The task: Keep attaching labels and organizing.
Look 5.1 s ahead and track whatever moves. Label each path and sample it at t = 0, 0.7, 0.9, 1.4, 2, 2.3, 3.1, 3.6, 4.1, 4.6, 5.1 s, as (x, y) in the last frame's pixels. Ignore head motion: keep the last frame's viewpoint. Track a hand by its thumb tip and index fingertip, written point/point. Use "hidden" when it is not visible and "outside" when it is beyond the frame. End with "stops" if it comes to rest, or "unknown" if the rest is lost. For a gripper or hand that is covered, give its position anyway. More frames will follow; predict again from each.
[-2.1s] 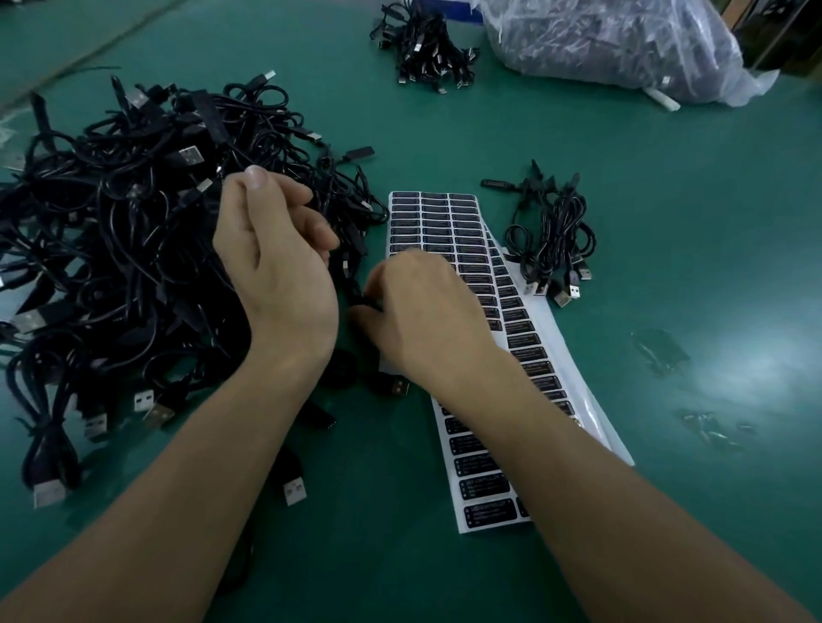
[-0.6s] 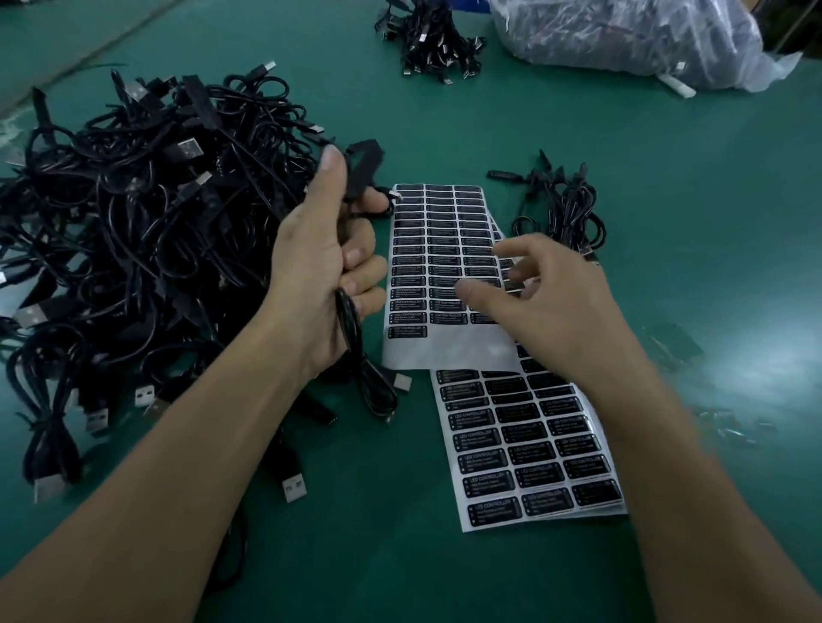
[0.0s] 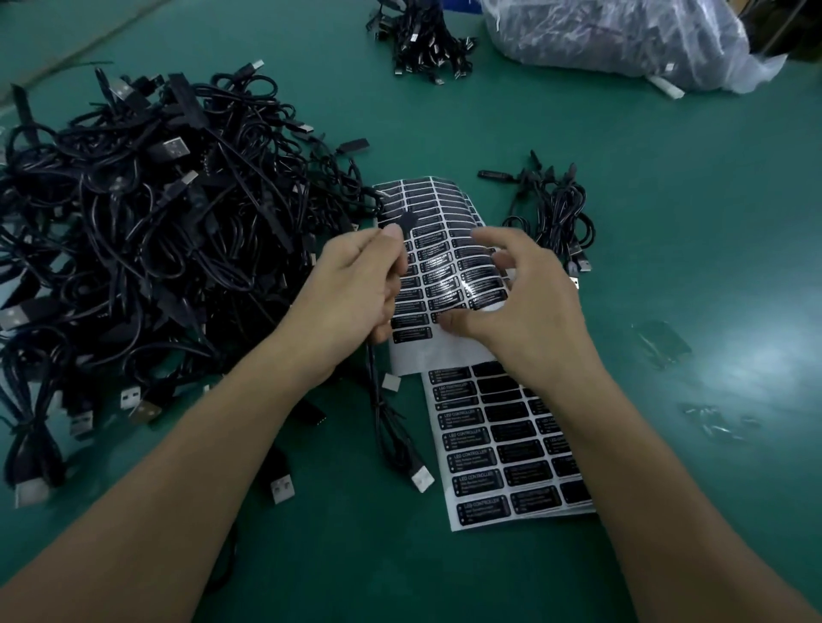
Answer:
black USB cable: (378, 379) (370, 390) (369, 392) (370, 392) (368, 395) (367, 394) (370, 373) stops
partly used sheet of black labels: (443, 270) (451, 262) (453, 261) (455, 261) (453, 262) (453, 262) (470, 266) (454, 269) stops
small black label sticker: (412, 334) (432, 317) (438, 311) (431, 302) hidden hidden (423, 277) (432, 282) (428, 281) (443, 250) (444, 260)
left hand: (395, 229)/(398, 277) (453, 329)/(402, 289) (453, 327)/(400, 288) (461, 319)/(402, 295) (434, 315)/(385, 294) (431, 314)/(381, 287) (393, 258)/(357, 260) (406, 264)/(367, 262) (410, 267)/(371, 263) (429, 278)/(379, 257) (425, 284)/(381, 262)
right hand: (432, 319)/(466, 232) (454, 286)/(488, 210) (460, 290)/(493, 208) (449, 298)/(474, 207) (445, 299)/(468, 218) (445, 298)/(469, 217) (472, 312)/(491, 227) (419, 298)/(439, 291) (431, 287)/(431, 291) (444, 265)/(442, 266) (442, 265)/(445, 280)

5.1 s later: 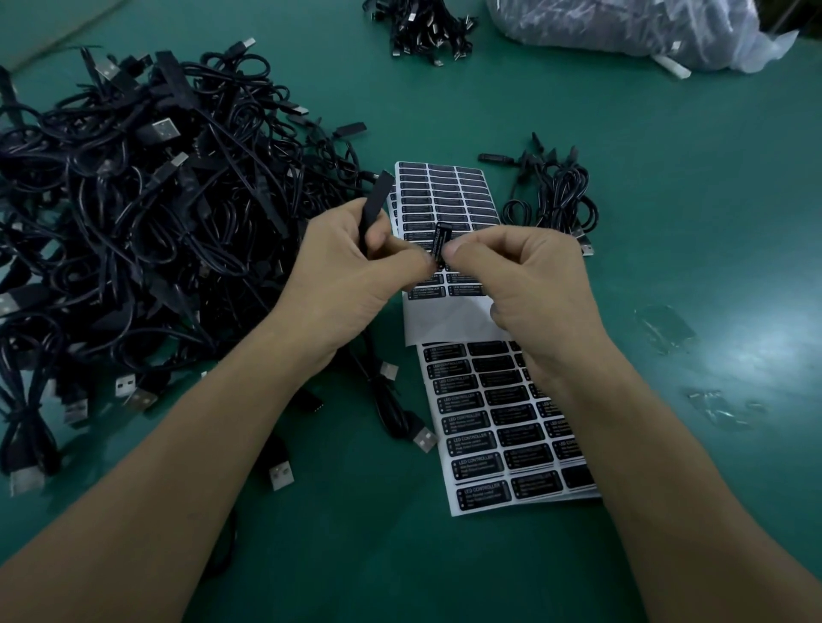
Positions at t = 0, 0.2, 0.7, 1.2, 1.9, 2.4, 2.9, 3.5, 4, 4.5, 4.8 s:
black USB cable: (372, 360) (373, 361) (383, 376) (392, 367) (411, 367) (413, 365) (412, 367) stops
small black label sticker: (441, 241) (452, 234) (479, 180) (472, 207) (451, 226) stops
left hand: (422, 268)/(376, 244) (431, 237)/(387, 249) (426, 244)/(443, 288) (415, 240)/(432, 274) (443, 259)/(454, 282) (442, 253)/(454, 278) (441, 250)/(456, 273) (441, 252)/(453, 273) (440, 253)/(453, 271) stops
right hand: (439, 247)/(442, 262) (454, 238)/(454, 251) (446, 236)/(477, 187) (471, 214)/(469, 220) (456, 232)/(449, 242) (454, 230)/(446, 240) (451, 231)/(443, 239) (453, 233)/(449, 241) (453, 232)/(449, 240) (450, 235)/(449, 241) (455, 232)/(461, 250)

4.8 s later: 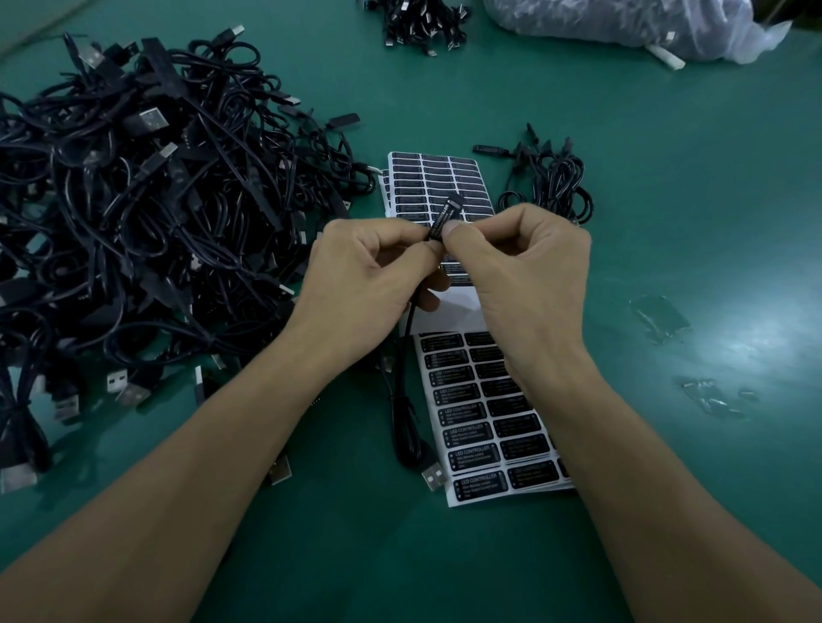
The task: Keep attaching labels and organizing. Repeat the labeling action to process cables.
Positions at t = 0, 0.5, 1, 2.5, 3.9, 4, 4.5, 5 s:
black USB cable: (402, 362) (400, 363) (411, 323) (539, 198) hidden hidden hidden hidden
black USB cable: hidden hidden hidden (359, 180) (346, 290) (346, 291) (348, 291) (361, 306)
small black label sticker: (446, 218) (446, 226) (394, 173) hidden hidden hidden hidden hidden
left hand: (431, 245)/(448, 257) (435, 248)/(450, 267) (396, 183)/(408, 198) (263, 149)/(303, 172) (306, 148)/(355, 157) (304, 151)/(350, 161) (330, 144)/(372, 148) (391, 174)/(348, 192)
right hand: (449, 222)/(456, 241) (449, 210)/(446, 231) (403, 236)/(411, 216) (372, 167)/(376, 173) (442, 336)/(429, 324) (455, 245)/(453, 265) (440, 290)/(489, 226) (462, 264)/(494, 207)

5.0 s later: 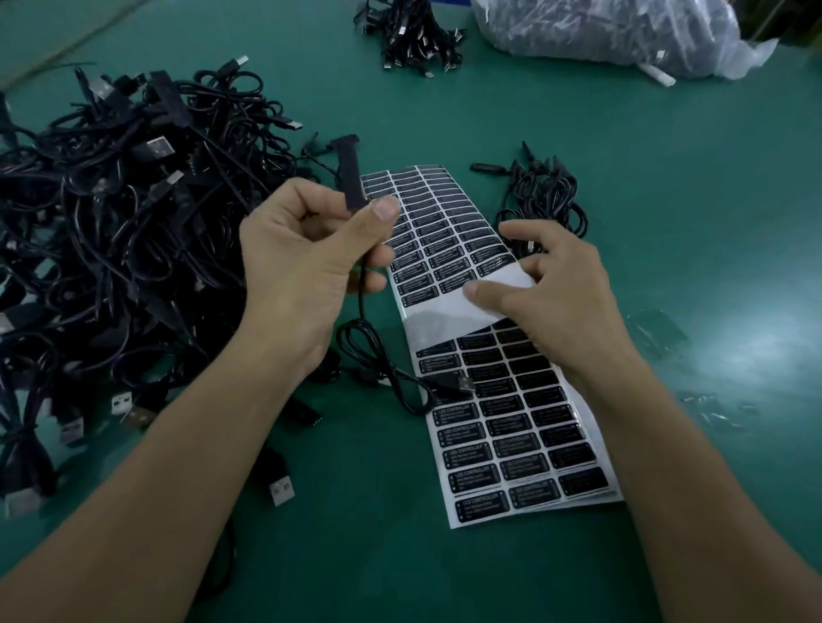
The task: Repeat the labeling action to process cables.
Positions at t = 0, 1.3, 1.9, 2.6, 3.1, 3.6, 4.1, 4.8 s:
black USB cable: (362, 328) (396, 376) (392, 377) (380, 374) (380, 375) (382, 375) (391, 389) (408, 377)
partly used sheet of black labels: (439, 251) (414, 243) (415, 250) (416, 261) stops
small black label sticker: hidden (429, 273) (393, 285) (422, 270) (430, 248) (444, 253) (485, 185) (453, 233)
left hand: (390, 200)/(349, 217) (442, 282)/(404, 270) (414, 268)/(391, 287) (409, 266)/(355, 264) (417, 268)/(370, 259) (430, 260)/(378, 264) (431, 253)/(435, 294) (428, 250)/(438, 287)
right hand: (462, 283)/(492, 227) (449, 279)/(474, 264) (453, 284)/(480, 271) (412, 283)/(434, 286) (435, 260)/(428, 265) (445, 259)/(438, 264) (447, 246)/(485, 190) (449, 241)/(448, 242)

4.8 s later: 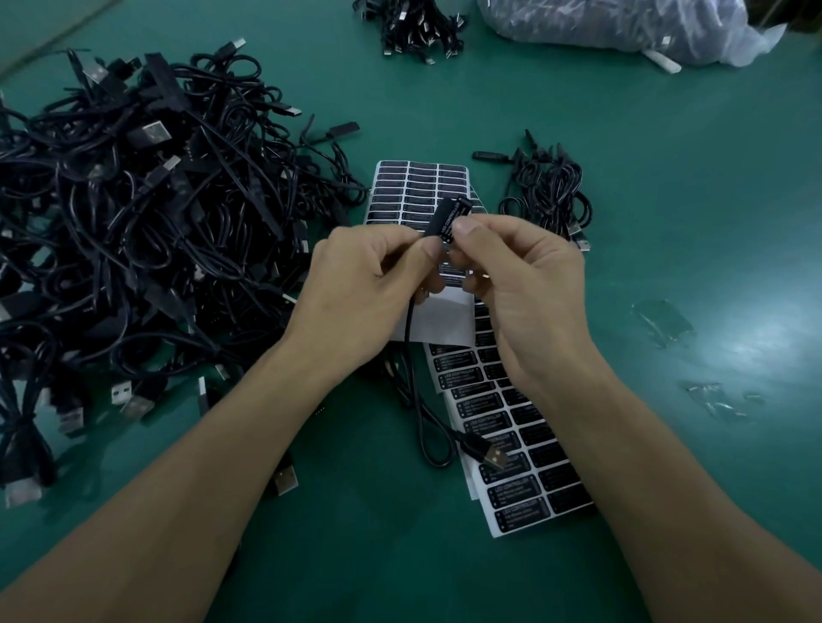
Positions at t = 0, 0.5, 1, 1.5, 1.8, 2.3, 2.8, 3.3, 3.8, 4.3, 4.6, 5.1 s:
black USB cable: (410, 366) (425, 368) (428, 367) (428, 368) (427, 369) stops
small black label sticker: (456, 220) (461, 215) (445, 225) (443, 226) (439, 226) (439, 228) (440, 227) (439, 227) (445, 227) stops
left hand: (430, 238)/(440, 276) (436, 253)/(449, 269) (445, 249)/(452, 271) (444, 248)/(448, 280) (446, 250)/(448, 278) (447, 249)/(449, 283) (439, 251)/(449, 273) (438, 253)/(451, 270) (442, 255)/(449, 276) (442, 253)/(452, 272) (443, 254)/(452, 271) (444, 252)/(459, 267)
right hand: (452, 228)/(451, 229) (461, 223)/(456, 227) (453, 232)/(442, 236) stops

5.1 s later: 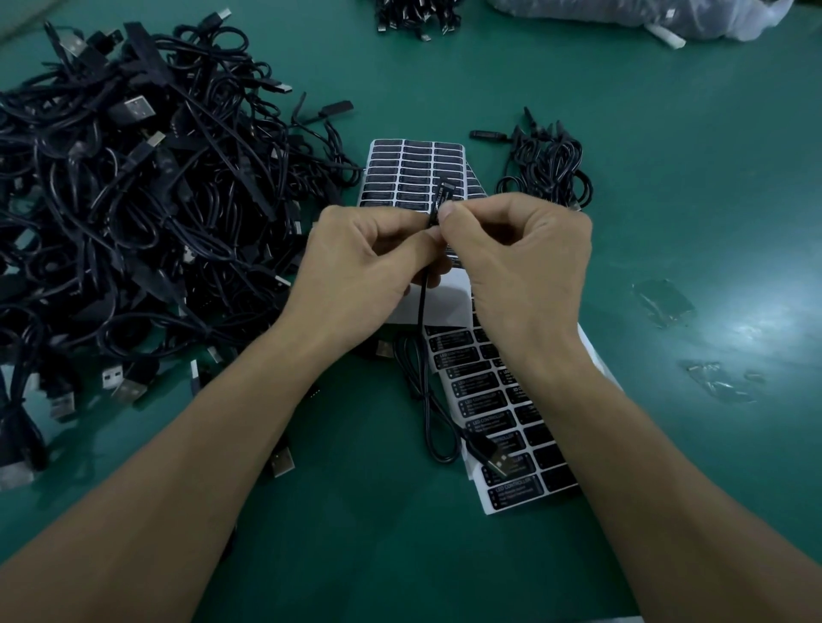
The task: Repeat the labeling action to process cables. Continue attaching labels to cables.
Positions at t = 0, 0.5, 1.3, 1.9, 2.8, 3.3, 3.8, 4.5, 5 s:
black USB cable: (421, 356) (417, 357) (417, 356) (386, 279) (522, 163) stops
black USB cable: hidden hidden hidden hidden hidden hidden hidden (319, 112) (447, 208)
partly used sheet of black labels: (411, 227) (411, 227) (411, 227) (411, 227) (411, 227) (400, 205) (446, 256) (436, 260) (443, 266)
small black label sticker: (442, 199) (445, 204) (443, 219) (296, 147) hidden hidden hidden hidden hidden
left hand: (440, 232)/(456, 247) (425, 234)/(450, 248) (440, 230)/(450, 260) (316, 141)/(318, 160) (291, 146)/(327, 176) (416, 232)/(413, 251) (386, 221)/(404, 214) (359, 86)/(373, 87) (508, 268)/(507, 242)
right hand: (449, 207)/(437, 218) (440, 210)/(437, 221) (448, 200)/(445, 206) (368, 300)/(376, 305) (411, 231)/(462, 218) (416, 269)/(442, 198) (486, 295)/(484, 267) (420, 278)/(452, 256) (441, 254)/(413, 215)

